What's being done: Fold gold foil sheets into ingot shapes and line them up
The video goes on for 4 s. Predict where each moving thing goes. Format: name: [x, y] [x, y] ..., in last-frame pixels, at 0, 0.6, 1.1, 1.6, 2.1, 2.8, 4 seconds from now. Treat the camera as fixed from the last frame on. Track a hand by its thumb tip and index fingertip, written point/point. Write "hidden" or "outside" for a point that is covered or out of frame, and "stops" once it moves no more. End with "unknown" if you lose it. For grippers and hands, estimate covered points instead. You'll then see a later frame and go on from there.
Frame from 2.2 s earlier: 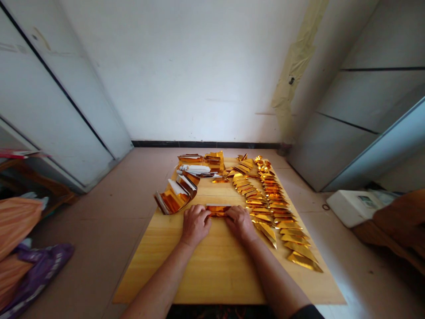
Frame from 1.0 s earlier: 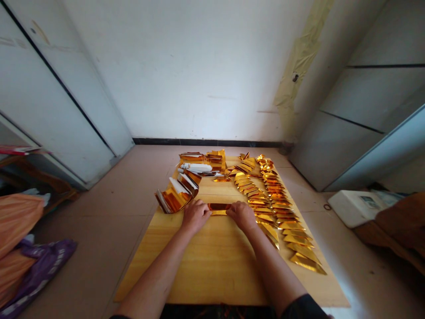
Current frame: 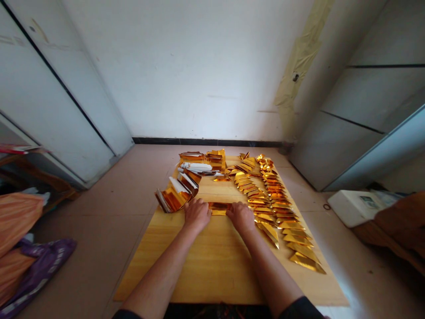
left hand: [210, 209]/[207, 211] [216, 212]/[218, 214] [212, 221]/[220, 216] [210, 221]/[219, 215] [208, 222]/[219, 216] [213, 220]/[219, 216] [203, 209]/[207, 208]
right hand: [230, 210]/[232, 212] [232, 210]/[230, 212] [229, 212]/[229, 213] [225, 213]/[228, 211] [236, 211]/[231, 212] [222, 211]/[218, 211] [218, 211]/[221, 208]

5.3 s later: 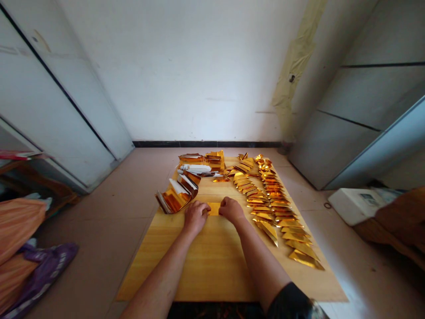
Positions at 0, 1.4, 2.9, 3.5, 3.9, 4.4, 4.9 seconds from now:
gold foil sheet with white backing: [214, 209] [219, 212] [220, 216] stops
left hand: [204, 212]/[209, 210] [211, 219]/[213, 221] [203, 223]/[215, 218] [216, 223]/[214, 224] [214, 216]/[216, 220] stops
right hand: [222, 211]/[222, 208] [230, 209]/[228, 209] [230, 224]/[226, 223] [229, 228]/[228, 229] [229, 212]/[229, 206] [226, 211]/[227, 207] [228, 210]/[224, 204]

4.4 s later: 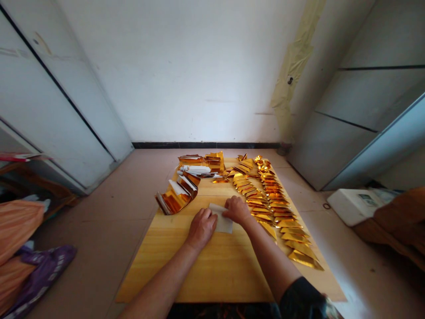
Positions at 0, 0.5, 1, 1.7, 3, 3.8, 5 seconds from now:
left hand: [215, 218]/[217, 221] [216, 218]/[217, 219] [211, 219]/[213, 209] [214, 218]/[216, 218] [216, 225]/[222, 219] [219, 224]/[221, 223] [214, 229]/[222, 224]
right hand: [225, 212]/[226, 208] [227, 211]/[223, 205] [223, 215]/[221, 216] [224, 225]/[225, 222] [227, 227]/[227, 226] [232, 225]/[228, 223] [226, 219]/[229, 220]

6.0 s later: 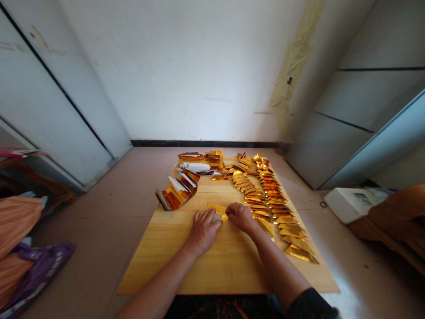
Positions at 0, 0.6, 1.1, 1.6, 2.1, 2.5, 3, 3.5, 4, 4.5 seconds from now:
left hand: [215, 226]/[221, 223] [217, 216]/[219, 216] [213, 216]/[218, 217] [214, 223]/[217, 220] [216, 220]/[216, 219] [214, 219]/[216, 220] [214, 216]/[216, 219] [211, 224]/[217, 220] stops
right hand: [231, 214]/[227, 214] [226, 213]/[224, 215] [221, 220]/[218, 222] [223, 221]/[220, 222] [220, 215]/[219, 218] [219, 214]/[219, 218] [223, 216]/[218, 216] [219, 215]/[218, 216] [219, 213]/[221, 214] [220, 211]/[221, 212]

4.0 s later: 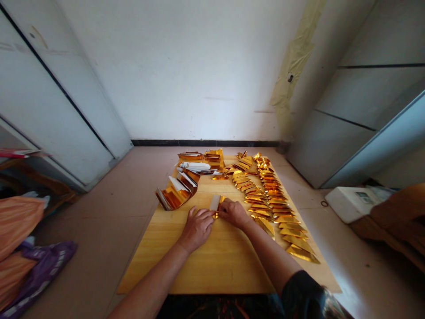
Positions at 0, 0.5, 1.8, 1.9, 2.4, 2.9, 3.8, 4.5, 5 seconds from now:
left hand: [209, 223]/[217, 221] [209, 223]/[217, 221] [209, 224]/[219, 219] [210, 224]/[219, 220] [209, 225]/[218, 220] [210, 224]/[218, 220] [210, 213]/[214, 216] [213, 217]/[215, 215] [217, 215]/[217, 212]

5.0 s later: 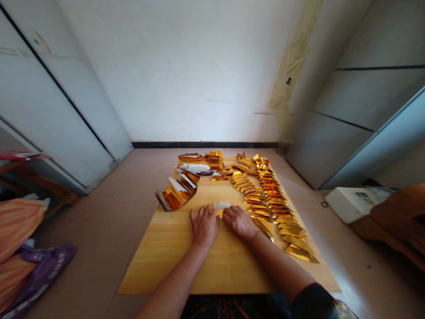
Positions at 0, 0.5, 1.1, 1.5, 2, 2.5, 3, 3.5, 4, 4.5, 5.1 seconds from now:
left hand: [217, 216]/[217, 213] [215, 216]/[217, 213] [211, 222]/[216, 216] [213, 225]/[218, 217] [214, 227]/[217, 218] [213, 227]/[217, 221] [214, 228]/[221, 216] [217, 228]/[221, 216] [217, 228]/[221, 216] [217, 221]/[219, 217] [211, 214]/[216, 215]
right hand: [224, 218]/[224, 220] [225, 215]/[224, 215] [228, 213]/[226, 213] [227, 211]/[226, 213] [226, 209]/[227, 210] [226, 209]/[227, 210] [225, 209]/[227, 210] [229, 207]/[227, 210] [222, 210]/[226, 207] [226, 211]/[225, 211] [224, 216]/[224, 218]

